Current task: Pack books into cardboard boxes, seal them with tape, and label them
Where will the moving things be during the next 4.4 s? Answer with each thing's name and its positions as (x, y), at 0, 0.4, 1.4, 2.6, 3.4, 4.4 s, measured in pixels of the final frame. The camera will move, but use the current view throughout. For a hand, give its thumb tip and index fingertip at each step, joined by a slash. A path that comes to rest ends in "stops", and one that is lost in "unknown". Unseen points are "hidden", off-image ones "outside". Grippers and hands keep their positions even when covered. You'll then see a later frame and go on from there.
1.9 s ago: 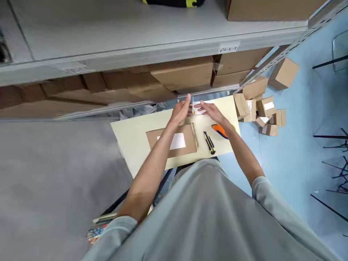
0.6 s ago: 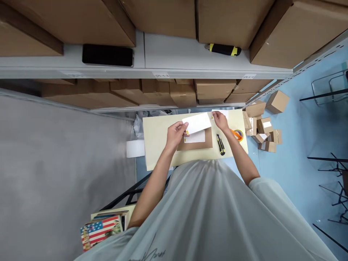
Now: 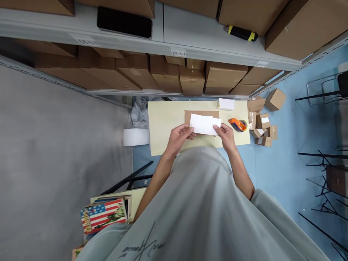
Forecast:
white adhesive label: (206, 125) (199, 134) (211, 138) (188, 132) (165, 131) (150, 128)
left hand: (194, 128)/(193, 128) (194, 135)/(192, 128) (211, 147)/(212, 138) (184, 140)/(189, 133) (159, 139)/(167, 132) (145, 128)/(152, 128)
right hand: (214, 125)/(215, 128) (206, 141)/(208, 142) (211, 144)/(209, 144) (184, 136)/(187, 140) (163, 137)/(164, 140) (147, 128)/(154, 132)

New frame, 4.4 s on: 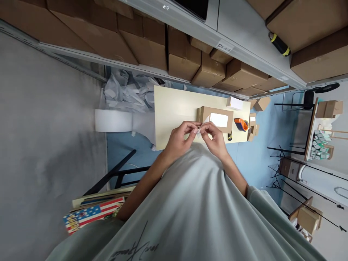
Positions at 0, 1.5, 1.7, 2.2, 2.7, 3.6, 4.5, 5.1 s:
white adhesive label: (198, 130) (213, 129) (229, 130) (242, 130) (241, 134) (227, 139) (245, 126) (249, 131)
left hand: (198, 130)/(197, 129) (210, 142)/(209, 140) (229, 144)/(228, 144) (241, 134)/(228, 126) (242, 138)/(232, 132) (233, 135)/(226, 129) (230, 120)/(223, 122) (251, 132)/(245, 125)
right hand: (199, 130)/(200, 134) (226, 127)/(219, 130) (237, 133)/(234, 133) (250, 140)/(244, 141) (249, 137)/(244, 135) (231, 150)/(227, 149) (255, 127)/(249, 131) (241, 125)/(237, 131)

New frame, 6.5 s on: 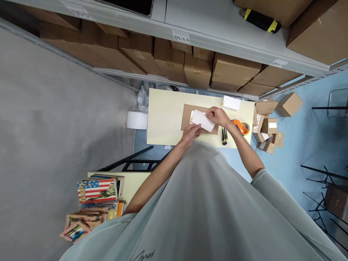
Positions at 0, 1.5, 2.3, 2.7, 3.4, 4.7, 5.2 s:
clear label backing film: hidden hidden (192, 124) (184, 123) (171, 121) (170, 120) (170, 119)
left hand: (202, 123)/(199, 128) (200, 123)/(200, 127) (195, 124)/(190, 125) (185, 121)/(182, 123) (170, 117)/(167, 119) (169, 120)/(167, 115) (170, 118)/(167, 112)
right hand: (207, 115)/(208, 117) (202, 114)/(202, 111) (207, 131)/(205, 127) stops

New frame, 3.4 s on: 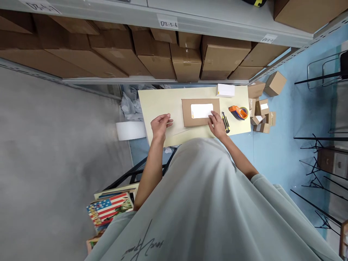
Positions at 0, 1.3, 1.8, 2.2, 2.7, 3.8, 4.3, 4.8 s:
clear label backing film: (173, 117) (173, 116) (172, 114) (171, 111) (164, 107) (132, 92) hidden hidden
left hand: (171, 113)/(168, 116) (172, 115)/(168, 111) (173, 113)/(167, 108) (171, 110)/(166, 104) (165, 105)/(159, 100) (151, 97)/(147, 91) (199, 117)/(195, 106) (202, 116)/(197, 106)
right hand: (209, 121)/(207, 117) (209, 121)/(207, 116) (209, 121)/(207, 116) (209, 121)/(207, 116) (209, 122)/(207, 117) (209, 123)/(206, 116) (200, 116)/(200, 105) (209, 114)/(211, 104)

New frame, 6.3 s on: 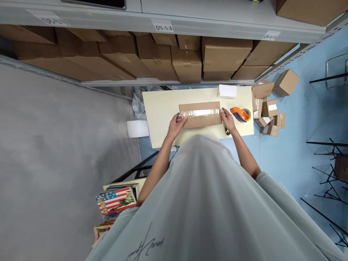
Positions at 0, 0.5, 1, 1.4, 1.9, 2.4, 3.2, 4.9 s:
left hand: (187, 118)/(182, 113) (191, 126)/(185, 118) (182, 116)/(182, 119) (189, 133)/(179, 123) (190, 128)/(185, 122) (183, 113)/(180, 120) (190, 125)/(182, 116) (181, 110)/(184, 111)
right hand: (221, 110)/(221, 109) (215, 122)/(216, 116) (213, 113)/(214, 114) (217, 126)/(217, 120) (210, 126)/(212, 122) (210, 113)/(215, 119) (209, 124)/(212, 115) (215, 108)/(215, 111)

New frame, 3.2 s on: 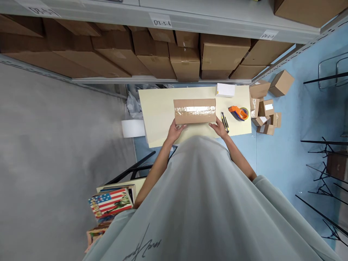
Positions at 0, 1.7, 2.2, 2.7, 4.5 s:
white adhesive label: hidden (199, 105) (209, 102) (221, 116) hidden
taped cardboard box: (195, 112) (198, 107) (197, 103) (205, 113) (275, 106)
left hand: (188, 124)/(180, 115) (179, 108)/(182, 110) (183, 115)/(181, 110) (192, 128)/(192, 117) unknown
right hand: (207, 123)/(210, 114) (214, 106)/(213, 110) (218, 109)/(216, 109) (221, 126)/(218, 124) (279, 119)/(277, 119)

